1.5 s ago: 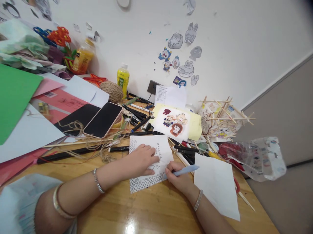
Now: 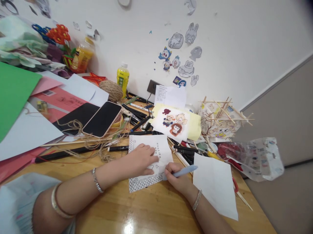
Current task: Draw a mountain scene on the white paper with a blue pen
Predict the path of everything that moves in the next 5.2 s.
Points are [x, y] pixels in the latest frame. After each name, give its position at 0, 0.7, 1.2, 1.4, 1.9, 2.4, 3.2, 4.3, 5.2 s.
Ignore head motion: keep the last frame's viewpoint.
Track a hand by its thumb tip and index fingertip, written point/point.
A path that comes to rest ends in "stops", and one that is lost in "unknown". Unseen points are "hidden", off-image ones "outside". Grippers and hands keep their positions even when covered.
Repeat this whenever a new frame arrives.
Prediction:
light blue pen: [182, 172] [189, 169] [180, 170] stops
right hand: [164, 172]/[171, 178] [170, 161]/[171, 166] [162, 168]/[169, 177] [162, 168]/[169, 177] [162, 168]/[169, 177] [163, 168]/[170, 176] [163, 169]/[171, 177] [163, 171]/[171, 178] [163, 172]/[171, 178]

